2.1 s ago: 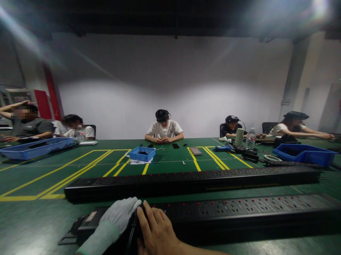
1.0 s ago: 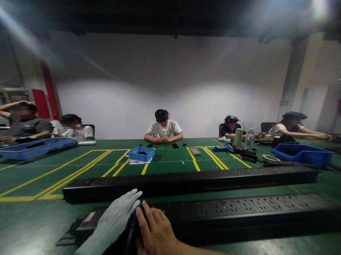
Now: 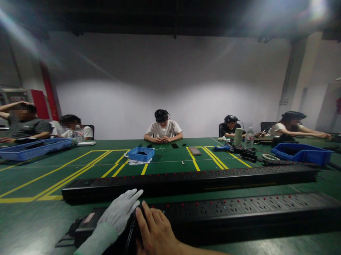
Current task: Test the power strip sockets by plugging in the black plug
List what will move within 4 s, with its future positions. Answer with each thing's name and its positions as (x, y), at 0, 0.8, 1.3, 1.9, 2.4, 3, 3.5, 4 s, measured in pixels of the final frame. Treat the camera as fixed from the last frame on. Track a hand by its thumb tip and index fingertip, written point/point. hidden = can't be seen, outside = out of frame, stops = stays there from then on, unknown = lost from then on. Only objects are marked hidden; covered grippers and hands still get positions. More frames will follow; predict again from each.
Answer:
left hand: (130, 205)/(139, 194) (126, 209)/(135, 201) (124, 210)/(135, 201) (125, 211)/(133, 202) (123, 213)/(138, 198) (124, 213)/(134, 204) stops
right hand: (135, 243)/(136, 209) (135, 243)/(136, 210) (135, 243)/(136, 210) (135, 243)/(136, 210) (134, 243)/(137, 209) (135, 243)/(136, 209) (135, 242)/(137, 209) (135, 226)/(137, 209)

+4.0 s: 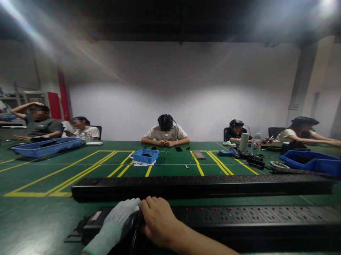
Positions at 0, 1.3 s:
long black power strip: (214, 220) (227, 221)
black plug with cable: (139, 215) outside
right hand: (140, 228)/(143, 210) outside

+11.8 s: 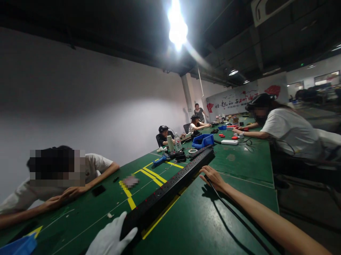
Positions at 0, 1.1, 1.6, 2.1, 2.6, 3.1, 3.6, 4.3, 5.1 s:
long black power strip: (147, 209) (150, 252) outside outside outside stops
black plug with cable: (205, 176) (207, 176) (176, 216) (179, 209) (182, 224) (183, 225) (181, 226) (179, 223) (170, 216)
right hand: (200, 175)/(199, 170) (204, 169)/(200, 173) (168, 212)/(167, 220) (170, 204)/(171, 215) (174, 219)/(171, 222) (179, 220)/(175, 217) (180, 224)/(175, 220) (177, 218)/(172, 216) (176, 217)/(167, 210)

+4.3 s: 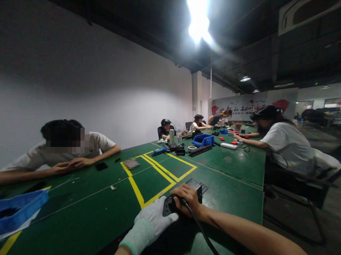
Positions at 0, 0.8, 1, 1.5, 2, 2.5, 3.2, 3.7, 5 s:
black plug with cable: (176, 200) (170, 193) (170, 194) (170, 196) (169, 194) (170, 194) (169, 193) (164, 196) (166, 195)
left hand: (173, 212)/(168, 201) (154, 201)/(160, 194) (155, 202)/(157, 192) (158, 204)/(156, 194) (155, 203)/(160, 195) (157, 204)/(160, 195) (155, 202)/(162, 193) (164, 195)/(162, 196) (163, 198)/(164, 194)
right hand: (175, 196)/(171, 194) (174, 195)/(168, 188) (177, 195)/(169, 186) (178, 197)/(168, 187) (176, 195)/(169, 187) (176, 195)/(169, 186) (175, 195)/(169, 186) (170, 196)/(166, 191) (171, 193)/(168, 194)

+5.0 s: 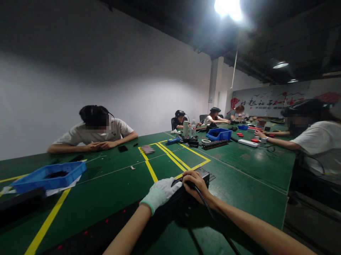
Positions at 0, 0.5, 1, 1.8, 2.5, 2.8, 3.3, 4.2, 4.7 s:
right hand: (186, 182)/(183, 183) (185, 182)/(183, 183) (186, 183)/(183, 183) (187, 183)/(181, 177) (187, 183)/(183, 175) stops

